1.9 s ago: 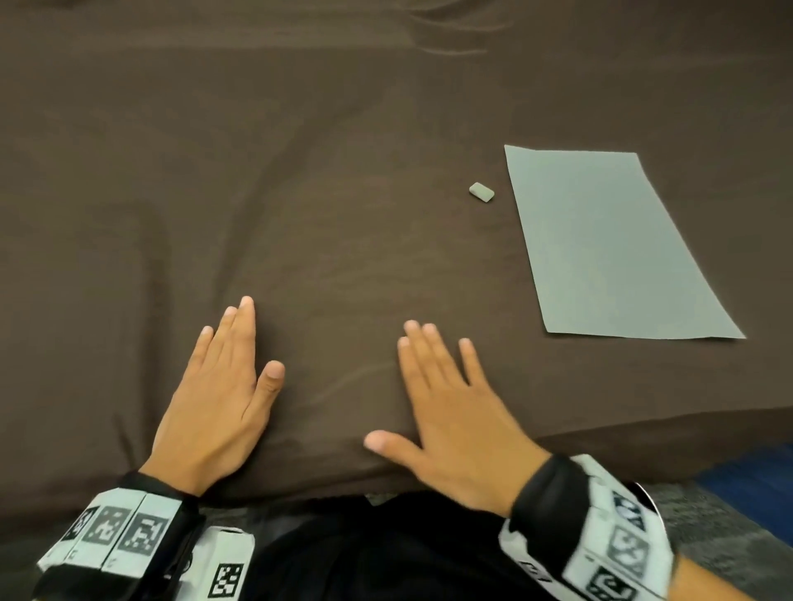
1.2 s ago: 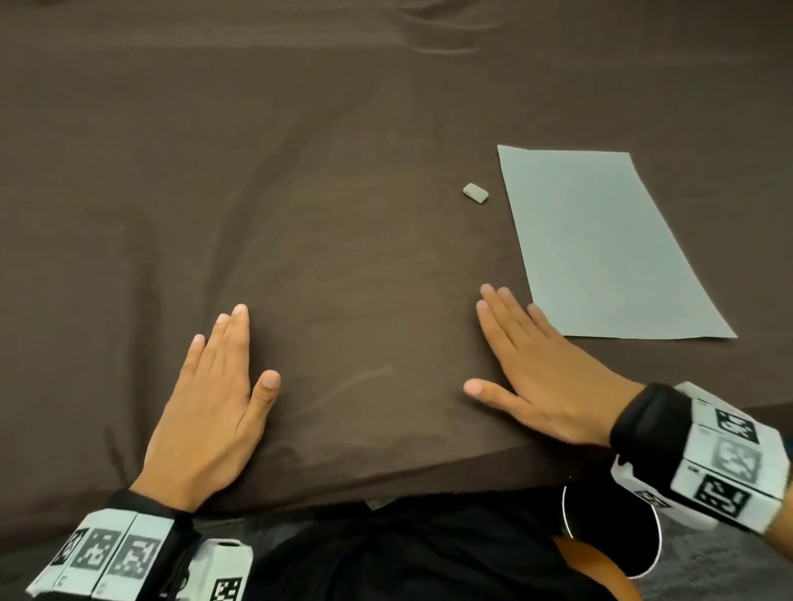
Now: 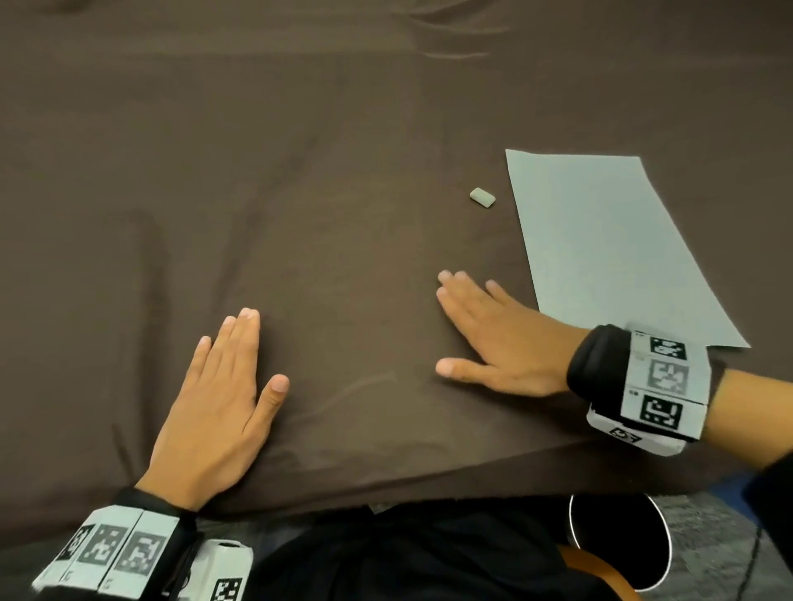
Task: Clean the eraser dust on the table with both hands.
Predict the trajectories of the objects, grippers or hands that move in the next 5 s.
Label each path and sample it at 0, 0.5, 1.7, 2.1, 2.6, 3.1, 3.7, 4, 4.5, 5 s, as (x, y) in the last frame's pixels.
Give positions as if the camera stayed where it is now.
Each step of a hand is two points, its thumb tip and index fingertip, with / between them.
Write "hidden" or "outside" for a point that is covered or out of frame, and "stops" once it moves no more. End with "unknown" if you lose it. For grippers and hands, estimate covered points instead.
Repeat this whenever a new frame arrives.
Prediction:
left hand: (282, 377)/(257, 316) (283, 377)/(260, 318) (364, 374)/(331, 304) (319, 367)/(297, 298) (342, 359)/(315, 309) (347, 363)/(323, 315) (350, 365)/(320, 316) (358, 371)/(325, 318) (454, 434)/(426, 345) (393, 402)/(363, 336)
right hand: (441, 371)/(439, 293) (425, 370)/(424, 294) (402, 471)/(444, 373) (353, 474)/(339, 363) (355, 455)/(341, 354) (422, 422)/(468, 313) (410, 417)/(427, 323) (445, 513)/(440, 385) (441, 510)/(467, 360) (450, 487)/(481, 350)

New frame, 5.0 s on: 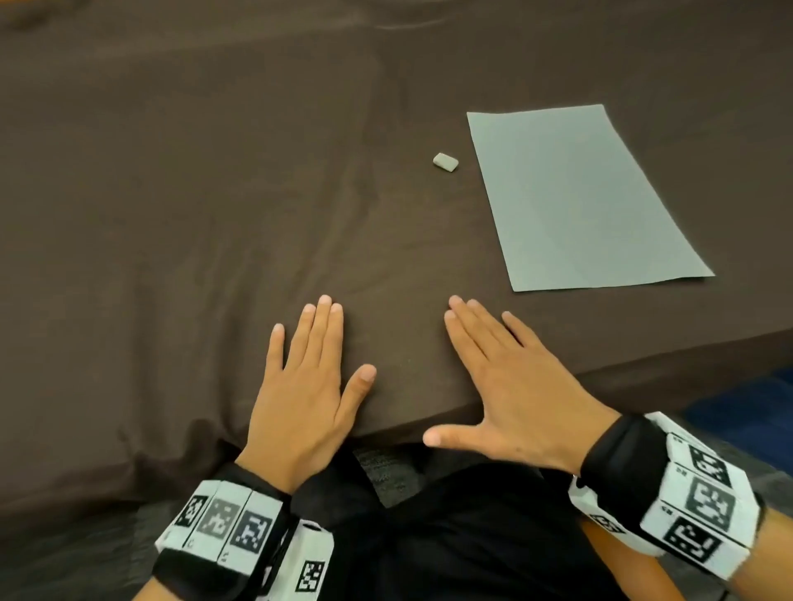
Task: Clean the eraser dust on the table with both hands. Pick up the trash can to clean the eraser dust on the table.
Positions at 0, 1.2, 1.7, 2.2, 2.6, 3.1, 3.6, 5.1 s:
black trash can with silver rim: (622, 479) (622, 479) (628, 484) (622, 477) (622, 476) (538, 515) outside outside
left hand: (366, 363)/(337, 308) (399, 344)/(375, 296) (396, 337)/(378, 292) (396, 336)/(378, 291) (400, 339)/(379, 288) (391, 344)/(376, 282) (384, 343)/(377, 284) outside
right hand: (423, 433)/(449, 306) (576, 487)/(582, 500) (611, 508)/(601, 512) (611, 521)/(602, 512) (651, 516)/(641, 505) (583, 476)/(566, 444) (571, 579)/(527, 555) (558, 525)/(519, 515)

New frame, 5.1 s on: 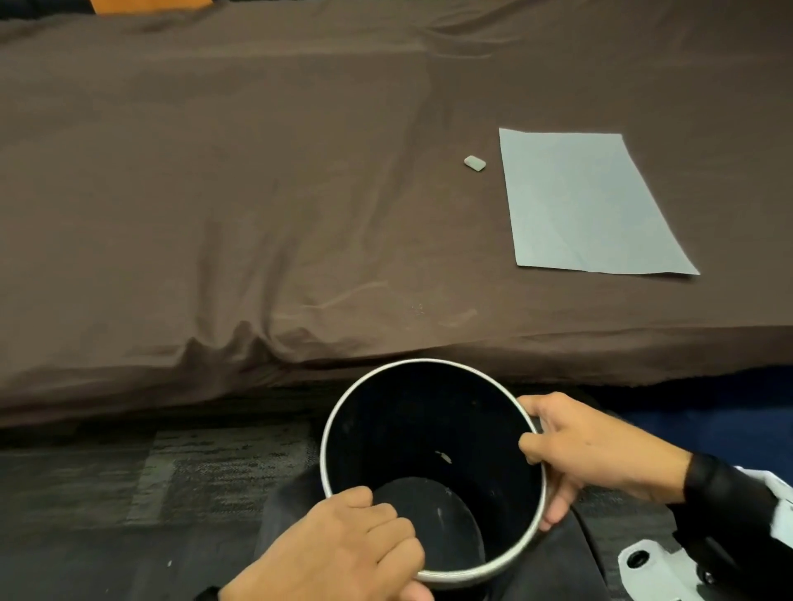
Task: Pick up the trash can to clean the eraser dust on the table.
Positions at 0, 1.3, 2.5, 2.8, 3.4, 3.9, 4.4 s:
black trash can with silver rim: (432, 471) (418, 484) (413, 482) (417, 491) (416, 487) (420, 507) (451, 485)
left hand: (430, 551)/(388, 555) (457, 537)/(363, 536) (447, 517)/(349, 521) (446, 515)/(350, 519) (443, 515)/(351, 519) (446, 520)/(359, 525) (484, 588)/(375, 582)
right hand: (527, 449)/(495, 440) (426, 341)/(414, 285) (424, 349)/(418, 292) (408, 389)/(382, 343) (412, 395)/(398, 335) (397, 459)/(375, 439) (538, 437)/(498, 421)

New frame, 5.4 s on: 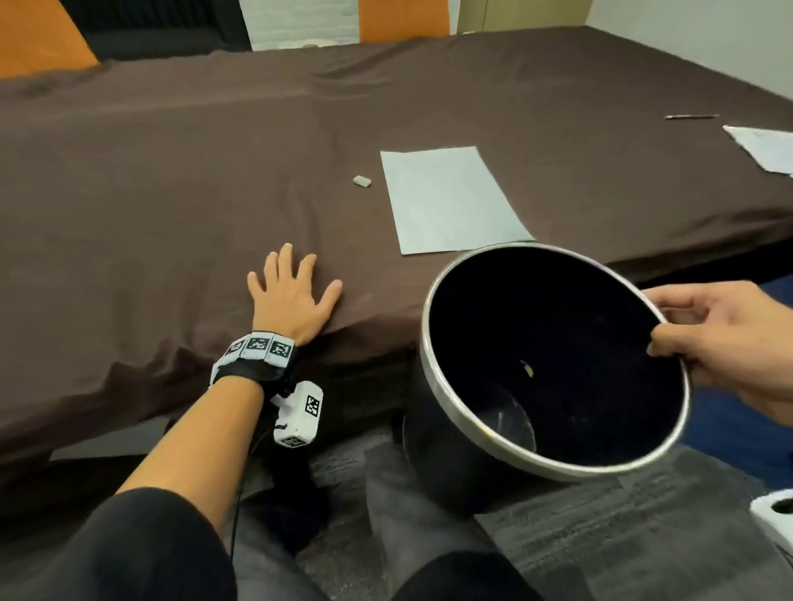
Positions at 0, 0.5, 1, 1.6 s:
black trash can with silver rim: (543, 372) (537, 431) (506, 439) (510, 470)
right hand: (648, 354)/(600, 318) (617, 445)/(595, 411) (543, 465)/(545, 452) (537, 507)/(546, 502)

